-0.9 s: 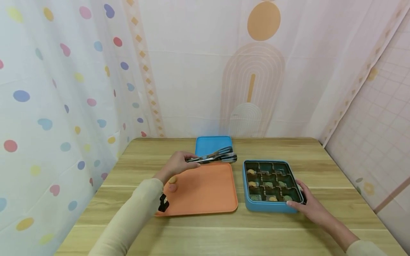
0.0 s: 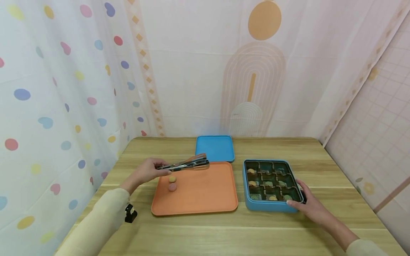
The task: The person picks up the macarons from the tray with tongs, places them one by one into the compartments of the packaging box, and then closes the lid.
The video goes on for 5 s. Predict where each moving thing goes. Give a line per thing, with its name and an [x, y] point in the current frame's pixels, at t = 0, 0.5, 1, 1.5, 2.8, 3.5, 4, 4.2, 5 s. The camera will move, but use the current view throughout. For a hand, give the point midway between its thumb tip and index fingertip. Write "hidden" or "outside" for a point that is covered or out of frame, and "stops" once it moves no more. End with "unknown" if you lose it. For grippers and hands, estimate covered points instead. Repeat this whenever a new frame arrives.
metal tongs: [184, 165] [165, 173] [148, 185] [147, 188] [149, 188] [153, 185] [161, 180] [167, 177] [195, 162]
pink macaron: [172, 187] [172, 187] [172, 187] [172, 187] [172, 186] [176, 184] [182, 180] [188, 177] [216, 163]
left hand: [162, 169] [144, 178] [127, 190] [124, 194] [127, 195] [132, 192] [138, 188] [144, 185] [171, 170]

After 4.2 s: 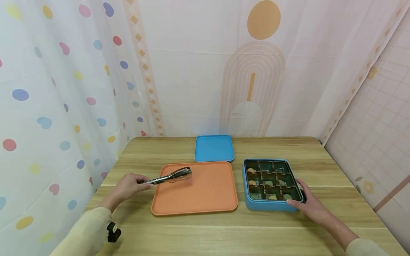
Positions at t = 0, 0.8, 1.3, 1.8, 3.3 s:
metal tongs: [167, 177] [195, 162] [212, 157] [230, 155] [236, 154]
pink macaron: [188, 177] [216, 163] [231, 159] [250, 159] [265, 173]
left hand: [144, 185] [171, 170] [189, 164] [206, 162] [214, 159]

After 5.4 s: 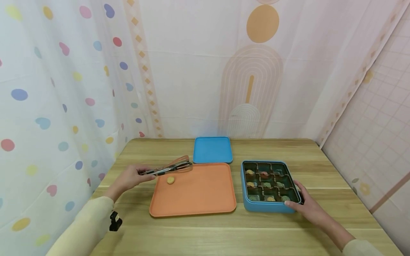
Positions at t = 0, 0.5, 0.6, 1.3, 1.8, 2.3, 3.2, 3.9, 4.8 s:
metal tongs: [167, 169] [152, 175] [150, 176] [147, 183] [147, 184] [147, 184] [154, 180] [177, 170] [205, 162]
yellow macaron: [170, 180] [170, 180] [170, 180] [170, 180] [170, 180] [168, 176] [172, 173] [194, 164] [223, 157]
left hand: [147, 173] [131, 179] [129, 180] [126, 188] [127, 189] [129, 190] [134, 188] [155, 178] [183, 168]

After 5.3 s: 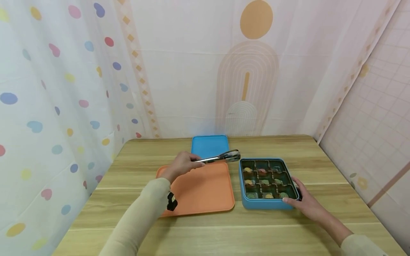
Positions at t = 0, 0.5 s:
metal tongs: [217, 158] [235, 159]
yellow macaron: [234, 154] [253, 155]
left hand: [195, 165] [211, 164]

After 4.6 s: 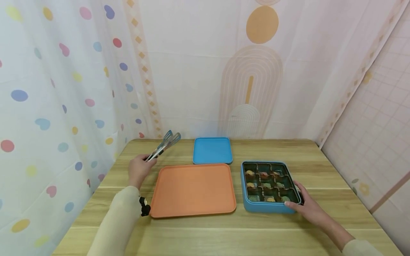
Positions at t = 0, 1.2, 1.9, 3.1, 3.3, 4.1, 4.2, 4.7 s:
metal tongs: [161, 148] [129, 163] [127, 168] [127, 171] stops
left hand: [146, 157] [117, 174] [115, 176] [125, 162] [132, 156] [167, 148] [170, 148] [183, 150]

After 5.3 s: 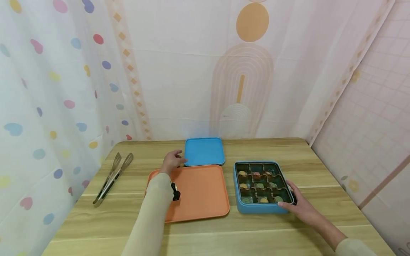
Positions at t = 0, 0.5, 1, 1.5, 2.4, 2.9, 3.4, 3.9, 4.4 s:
blue square box lid: [204, 151] [204, 151] [204, 152] [204, 152] [205, 152] [205, 151] [206, 149] [205, 147] [207, 141]
left hand: [176, 155] [176, 155] [177, 156] [177, 156] [177, 155] [177, 152] [178, 150] [176, 149] [177, 145]
right hand: [273, 190] [272, 190] [272, 190] [272, 190] [272, 190] [272, 190] [273, 190] [275, 180] [262, 157]

